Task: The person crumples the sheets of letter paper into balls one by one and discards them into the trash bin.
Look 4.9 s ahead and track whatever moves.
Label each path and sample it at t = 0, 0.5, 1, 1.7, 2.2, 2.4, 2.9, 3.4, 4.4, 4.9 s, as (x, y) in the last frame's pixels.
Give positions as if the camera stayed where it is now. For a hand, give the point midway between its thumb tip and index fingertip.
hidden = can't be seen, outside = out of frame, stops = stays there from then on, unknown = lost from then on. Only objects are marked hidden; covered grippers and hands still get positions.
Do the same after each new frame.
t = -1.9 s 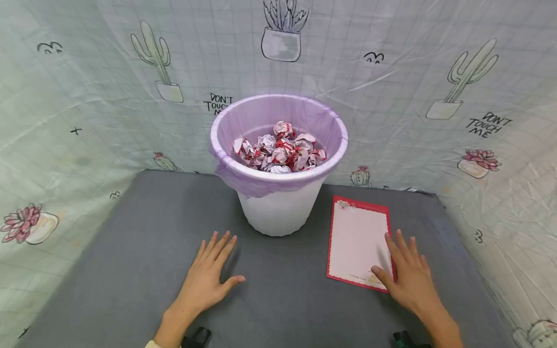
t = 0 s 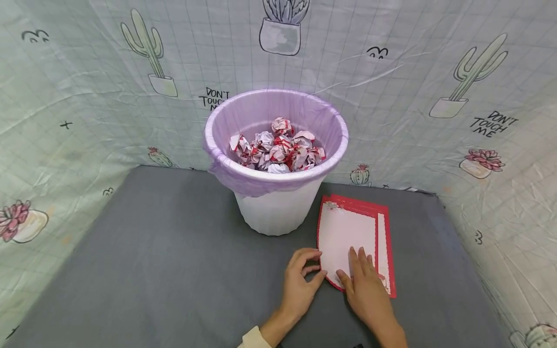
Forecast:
red-bordered sheet of letter paper: (347, 245) (340, 243) (332, 256) (305, 261) (296, 260) (292, 275) (299, 254) (293, 246) (299, 252) (309, 255)
left hand: (323, 263) (316, 252) (311, 266) (285, 267) (280, 266) (279, 250) (268, 233) (280, 236) (296, 246) (297, 246)
right hand: (343, 263) (343, 258) (337, 247) (313, 258) (308, 261) (311, 266) (327, 258) (308, 264) (305, 267) (316, 260)

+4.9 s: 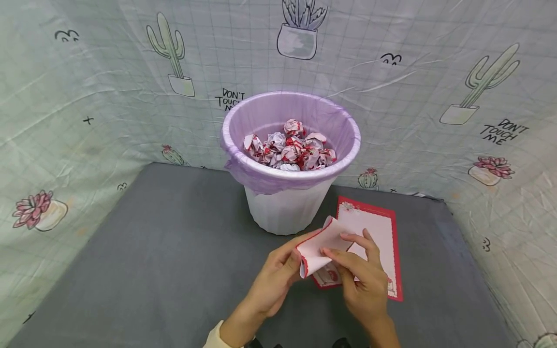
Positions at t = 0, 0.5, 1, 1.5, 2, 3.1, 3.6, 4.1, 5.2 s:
red-bordered sheet of letter paper: (322, 251) (326, 270) (309, 265) (308, 253) (329, 249) (308, 260) (320, 264) (338, 262) (323, 268)
left hand: (310, 242) (327, 263) (298, 242) (295, 238) (323, 255) (300, 257) (318, 268) (333, 283) (319, 277)
right hand: (328, 256) (332, 260) (316, 272) (317, 268) (334, 259) (318, 279) (329, 261) (347, 252) (332, 264)

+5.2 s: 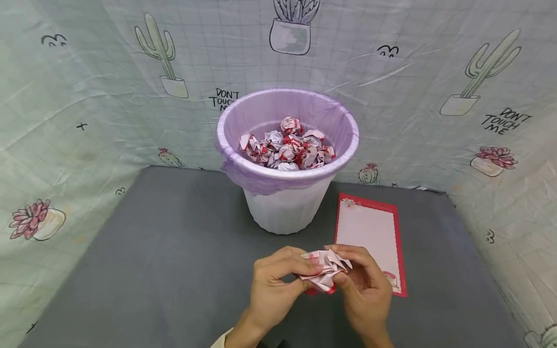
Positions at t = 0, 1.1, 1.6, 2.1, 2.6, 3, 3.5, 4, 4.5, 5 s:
red-bordered sheet of letter paper: (324, 270) (329, 274) (345, 291) (327, 281) (323, 273) (343, 280) (341, 285) (327, 279) (322, 281) (319, 286)
left hand: (319, 279) (324, 284) (327, 295) (314, 281) (312, 278) (333, 302) (336, 289) (327, 281) (318, 281) (316, 285)
right hand: (332, 265) (337, 288) (363, 270) (339, 281) (329, 278) (351, 265) (345, 264) (339, 270) (323, 288) (322, 294)

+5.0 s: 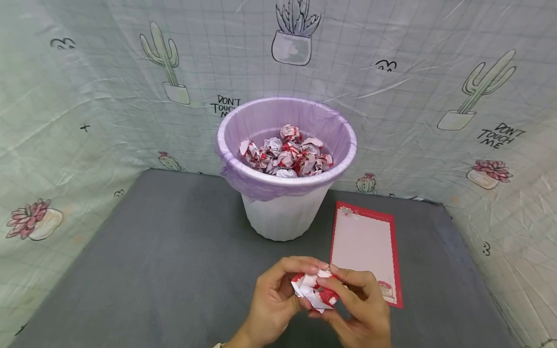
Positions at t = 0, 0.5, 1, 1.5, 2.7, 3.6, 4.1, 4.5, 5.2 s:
red-bordered sheet of letter paper: (314, 291) (314, 296) (314, 291) (324, 281) (309, 282) (321, 285) (321, 287) (317, 269) (314, 295)
left hand: (311, 290) (304, 297) (310, 287) (325, 283) (306, 278) (317, 297) (321, 291) (313, 272) (301, 295)
right hand: (317, 299) (311, 300) (311, 294) (330, 279) (305, 280) (325, 274) (325, 280) (314, 267) (314, 292)

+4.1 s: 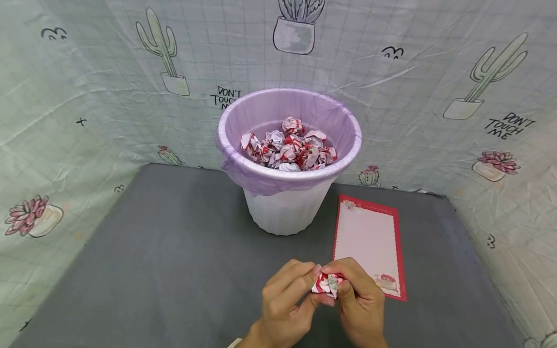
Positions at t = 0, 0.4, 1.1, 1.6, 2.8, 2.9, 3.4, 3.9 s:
red-bordered sheet of letter paper: (327, 284) (323, 266) (319, 292) (310, 285) (318, 269) (322, 269) (320, 273) (320, 281)
left hand: (327, 289) (318, 269) (306, 292) (302, 288) (322, 274) (323, 276) (312, 274) (309, 289)
right hand: (331, 278) (319, 264) (320, 290) (307, 276) (321, 258) (322, 258) (314, 272) (313, 279)

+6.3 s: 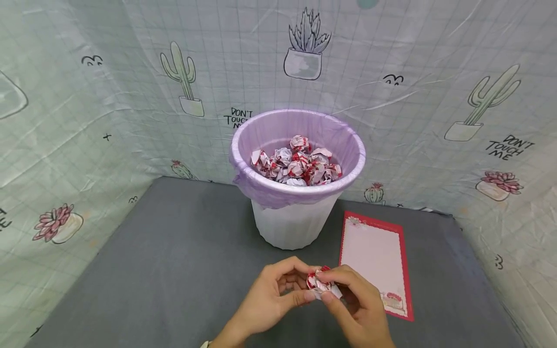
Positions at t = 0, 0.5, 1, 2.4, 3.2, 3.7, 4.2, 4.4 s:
red-bordered sheet of letter paper: (322, 283) (346, 265) (353, 248) (326, 146) (300, 130) (299, 125) hidden hidden
left hand: (317, 285) (275, 226) (261, 171) stops
right hand: (320, 285) (349, 269) (355, 254) (330, 143) (299, 128) (300, 127) (306, 126) (317, 132)

